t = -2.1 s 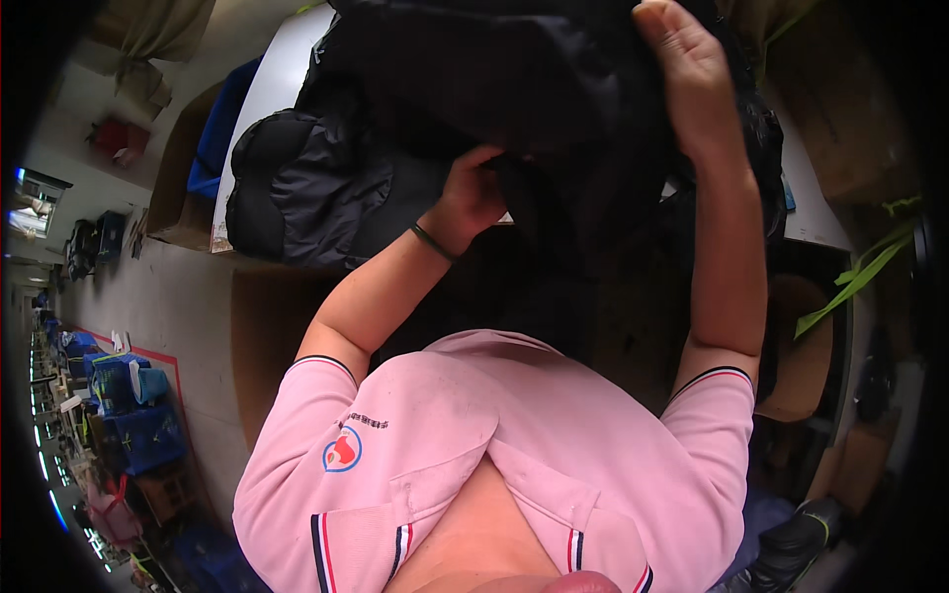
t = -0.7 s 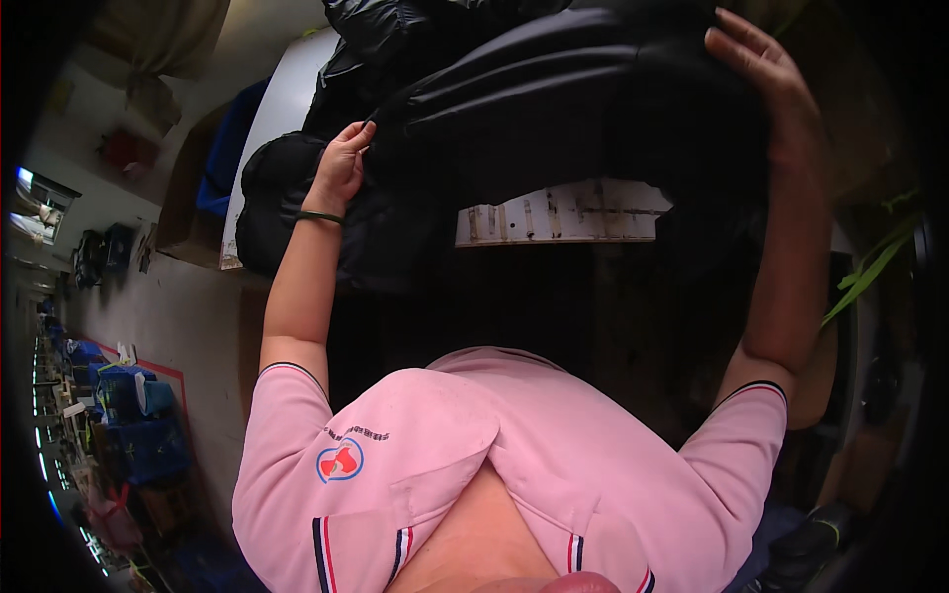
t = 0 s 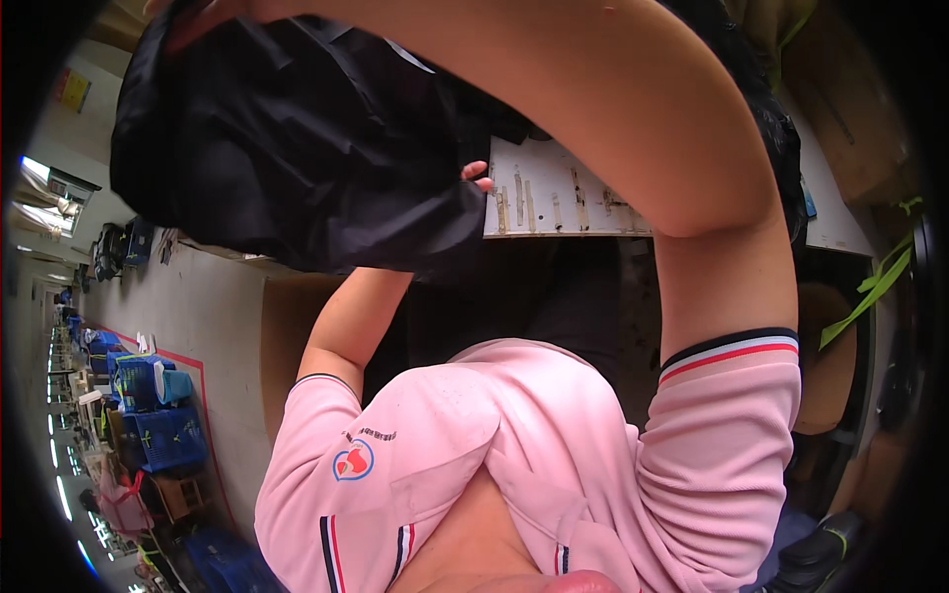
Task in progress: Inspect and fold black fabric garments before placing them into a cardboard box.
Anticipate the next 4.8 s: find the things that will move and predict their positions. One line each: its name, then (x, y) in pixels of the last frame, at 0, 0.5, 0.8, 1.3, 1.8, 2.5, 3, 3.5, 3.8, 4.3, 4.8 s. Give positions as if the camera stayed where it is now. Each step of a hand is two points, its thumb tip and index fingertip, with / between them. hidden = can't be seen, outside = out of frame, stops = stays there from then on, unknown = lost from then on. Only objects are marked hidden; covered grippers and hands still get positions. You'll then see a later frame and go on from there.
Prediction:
black fabric piece with mesh panels: (297, 148) (358, 166) (375, 182) (369, 193) stops
black fabric piece with mesh panels: hidden hidden hidden hidden (749, 174) (717, 154) (606, 234) (584, 169) (540, 184) (598, 195) (553, 178)
left hand: (424, 162)/(450, 164) (254, 164)/(243, 158) (429, 207)/(416, 159) unknown
right hand: outside (446, 158)/(470, 135) (454, 192)/(479, 177) (446, 146)/(462, 135) (551, 117)/(549, 112) (652, 190)/(649, 176) (659, 204)/(658, 199) (595, 189)/(598, 159) (564, 202)/(586, 160) (663, 115)/(658, 98) (600, 155)/(618, 113)

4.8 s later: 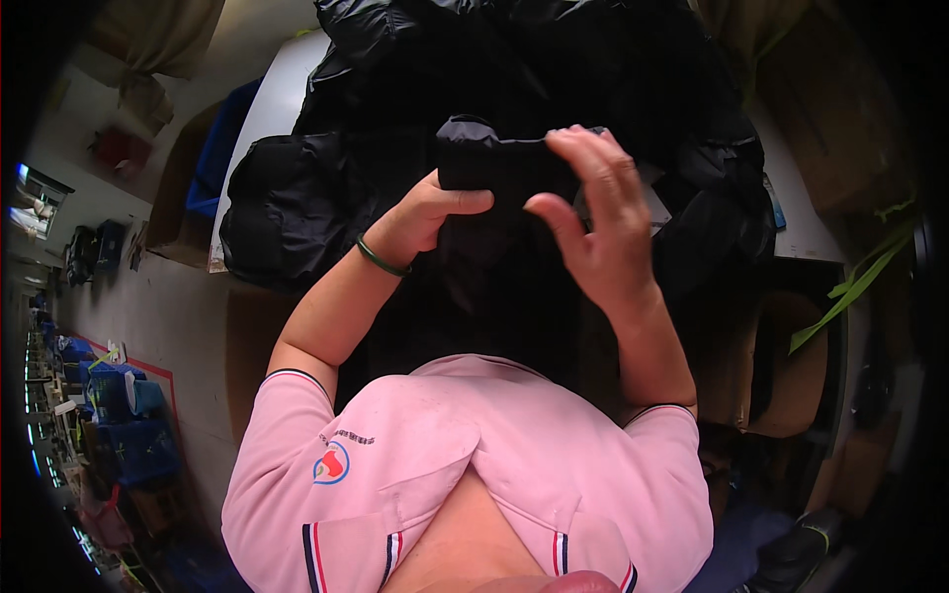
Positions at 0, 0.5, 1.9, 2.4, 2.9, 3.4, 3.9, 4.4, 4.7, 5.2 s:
black fabric piece with mesh panels: (501, 208) (485, 213) (542, 147) (465, 165) (513, 204) (559, 147) (532, 121) (502, 124) (554, 139) (242, 109)
left hand: (486, 199)/(511, 172) (437, 150)/(452, 152) (442, 237)/(457, 217) (452, 175)/(490, 169) (395, 212)/(420, 190) (374, 164)/(384, 146) (495, 26)/outside (526, 21)/outside (358, 39)/(336, 0) (230, 187)/(221, 157)
right hand: (553, 182)/(574, 137) (549, 196)/(567, 196) (656, 3)/(645, 9) (555, 74)/(558, 72) (651, 154)/(659, 165) (729, 88)/(724, 80) (620, 63)/(644, 45) (610, 55)/outside outside unknown

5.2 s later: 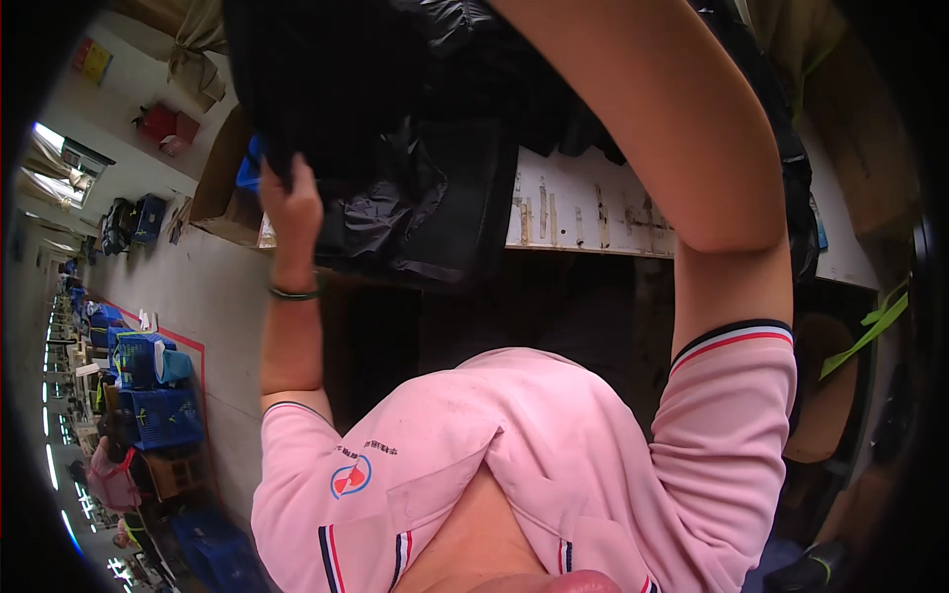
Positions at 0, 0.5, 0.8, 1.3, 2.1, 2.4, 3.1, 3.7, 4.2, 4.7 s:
black fabric piece with mesh panels: (326, 82) (403, 190) (387, 187) stops
black fabric piece with mesh panels: hidden (763, 234) (763, 234) (747, 245) (633, 177) (616, 193) (637, 175) (587, 189) (668, 221) (670, 199)
left hand: (300, 161)/(291, 131) (334, 235)/(364, 210) (335, 247)/(354, 208) (500, 214)/(519, 189) (578, 179)/(576, 175) (561, 197)/(570, 194) (561, 186)/(583, 115) (555, 163)/(569, 150) (555, 265)/(580, 246) (581, 195)/(600, 181)
right hand: outside (470, 229)/(482, 236) (607, 195)/(611, 191) (749, 255)/(763, 262) (554, 260)/(555, 232) (632, 212)/(647, 195) (629, 159)/(615, 124) (572, 216)/(574, 192) (635, 151)/(638, 135) (592, 183)/(601, 155)

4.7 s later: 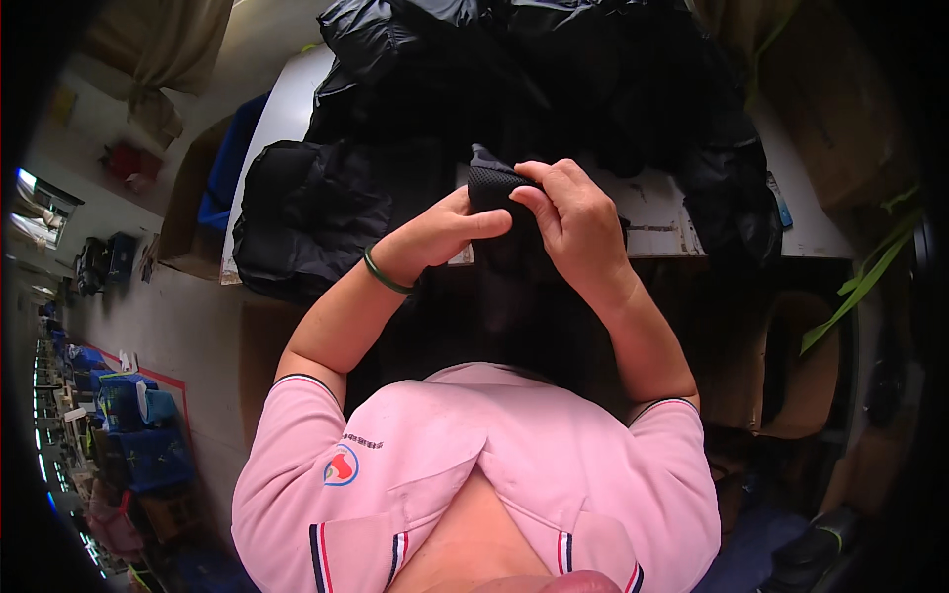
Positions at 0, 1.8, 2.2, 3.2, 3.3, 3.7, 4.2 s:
black fabric piece with mesh panels: (507, 237) (522, 146) (496, 190) (414, 148) (396, 160) (398, 166) (379, 134)
left hand: (505, 212)/(526, 195) (456, 210)/(476, 219) (451, 190)/(511, 184) (519, 188)/(524, 187) (530, 194)/(535, 193) (493, 256)/(506, 267) (269, 197)/(278, 159)
right hand: (513, 200)/(522, 169) (698, 20)/(666, 16) (559, 134)/(567, 125) outside outside outside outside

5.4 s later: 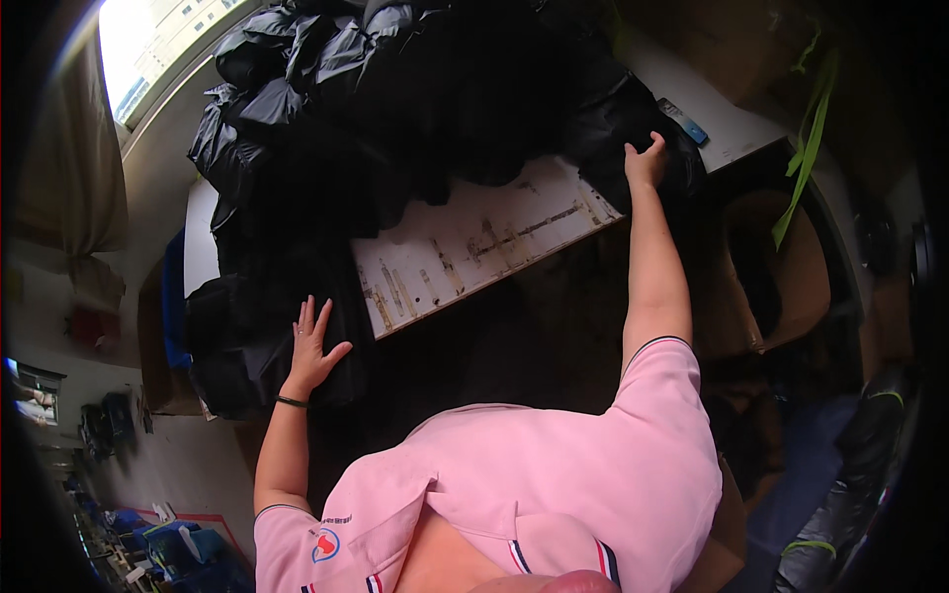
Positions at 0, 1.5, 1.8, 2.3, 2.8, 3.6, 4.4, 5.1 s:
black fabric piece with mesh panels: (623, 133) (397, 264) (412, 275) (365, 249) (389, 274) (406, 272) (367, 287) (386, 314)
left hand: (349, 347)/(328, 303) (354, 244)/(338, 216) (479, 313)/(446, 247) (341, 261)/(324, 221) (324, 264)/(324, 229) (368, 257)/(391, 259) (344, 249)/(397, 231) (343, 272)/(347, 247)
right hand: (631, 144)/(647, 137) (532, 232)/(535, 226) (451, 258)/(452, 244) (409, 273)/(412, 259) (472, 200)/(438, 174) (478, 169)/(451, 159) (389, 257)/(377, 225) (432, 226)/(432, 209)

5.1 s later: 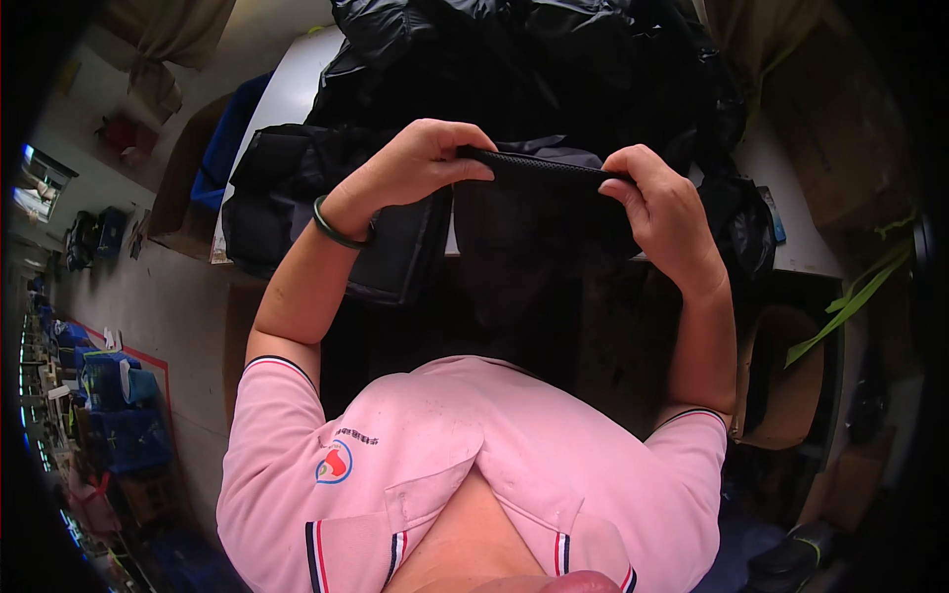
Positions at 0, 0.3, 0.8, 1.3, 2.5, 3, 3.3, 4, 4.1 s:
black fabric piece with mesh panels: (537, 230) (573, 185) (573, 156) (476, 212) (382, 141) (338, 197) stops
black fabric piece with mesh panels: (738, 222) (738, 222) (738, 222) (738, 222) (738, 222) (738, 222) (738, 222) (737, 205) (724, 186)
left hand: (490, 172)/(501, 153) (429, 127)/(435, 140) (493, 218)/(509, 237) (340, 127)/(425, 151) (267, 171)/(279, 158) (402, 221)/(391, 172) (409, 235)/(399, 186) (408, 215)/(400, 172) (439, 218)/(440, 176)
right hand: (606, 177)/(610, 163) (630, 126)/(626, 128) outside (581, 221)/(589, 218) outside (403, 211)/(430, 190) (478, 177)/(482, 176) (702, 208)/(708, 219) (692, 183)/(687, 200)

